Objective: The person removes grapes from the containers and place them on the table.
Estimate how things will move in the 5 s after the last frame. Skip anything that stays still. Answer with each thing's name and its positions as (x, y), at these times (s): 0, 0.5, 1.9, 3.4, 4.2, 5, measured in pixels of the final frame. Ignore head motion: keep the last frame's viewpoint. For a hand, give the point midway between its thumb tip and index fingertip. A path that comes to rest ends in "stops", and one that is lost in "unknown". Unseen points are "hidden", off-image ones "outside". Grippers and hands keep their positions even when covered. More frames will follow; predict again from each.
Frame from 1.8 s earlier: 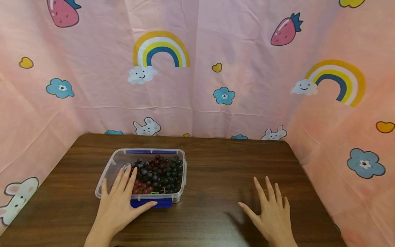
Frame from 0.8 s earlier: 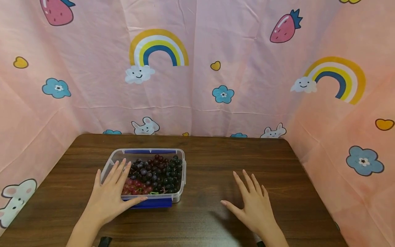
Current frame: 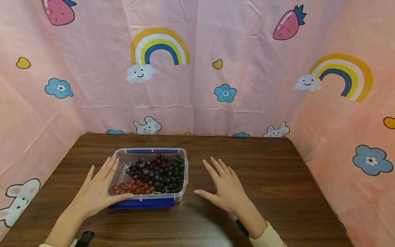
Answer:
dark green-black grape bunch: (174, 175) (174, 175) (174, 175) (171, 178) (169, 170) (176, 161)
right hand: (193, 174) (180, 173) (162, 172) (160, 170) (157, 158) (167, 149)

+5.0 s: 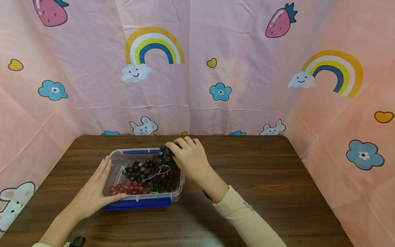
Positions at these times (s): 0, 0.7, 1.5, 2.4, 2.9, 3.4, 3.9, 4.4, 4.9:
dark green-black grape bunch: (169, 158) (186, 151) (206, 147) (231, 145) (244, 148) (256, 149) (265, 149) (271, 152) (270, 156)
right hand: (163, 148) (182, 142) (202, 140) (227, 139) (240, 141) (252, 142) (262, 143) (268, 146) (265, 150)

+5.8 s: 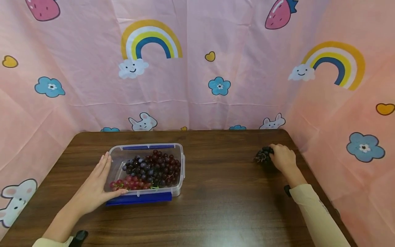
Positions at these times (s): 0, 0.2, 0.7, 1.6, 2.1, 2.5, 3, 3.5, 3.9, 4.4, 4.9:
right hand: (263, 150) (263, 151) (264, 150) (260, 155) (255, 160) (247, 164) (232, 166) (215, 162) (198, 161) (185, 159) (171, 159)

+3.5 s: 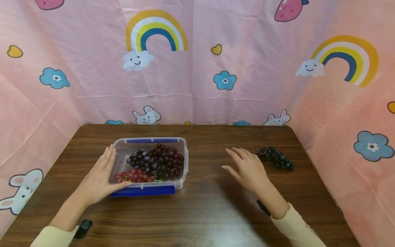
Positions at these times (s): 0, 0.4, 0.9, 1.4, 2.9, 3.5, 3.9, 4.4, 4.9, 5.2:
dark maroon grape bunch: (170, 158) (170, 158) (170, 158) (170, 158) (164, 155) (163, 154) (162, 154) (162, 154) (161, 154) (159, 152)
right hand: (218, 158) (202, 156) (189, 154) (175, 154) (159, 156) (160, 156) (160, 158) (160, 159) (160, 156) (159, 154)

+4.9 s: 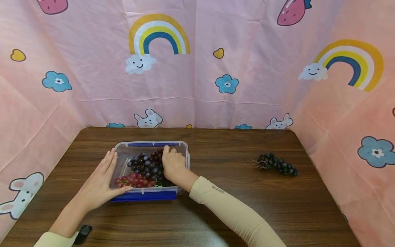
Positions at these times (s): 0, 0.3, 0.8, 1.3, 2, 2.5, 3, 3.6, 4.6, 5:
dark maroon grape bunch: (162, 157) (161, 156) (159, 153) (157, 150) (157, 145) (162, 138) (173, 135) (190, 131) (211, 142) (212, 148)
right hand: (161, 160) (160, 157) (158, 152) (157, 150) (157, 144) (164, 140) (175, 137) (190, 133) (208, 142) (210, 148)

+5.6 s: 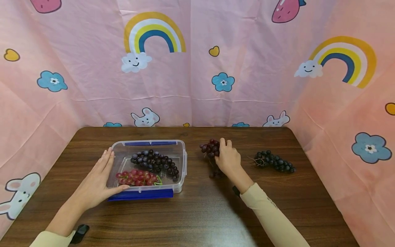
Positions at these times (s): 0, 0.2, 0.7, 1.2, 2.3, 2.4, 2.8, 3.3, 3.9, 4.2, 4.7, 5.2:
dark maroon grape bunch: (214, 151) (215, 151) (217, 152) (218, 151) (222, 153) stops
right hand: (212, 149) (213, 149) (215, 149) (214, 150) (213, 164) (210, 165) (195, 167) (177, 166) (157, 170) (148, 174) (139, 178) (133, 180)

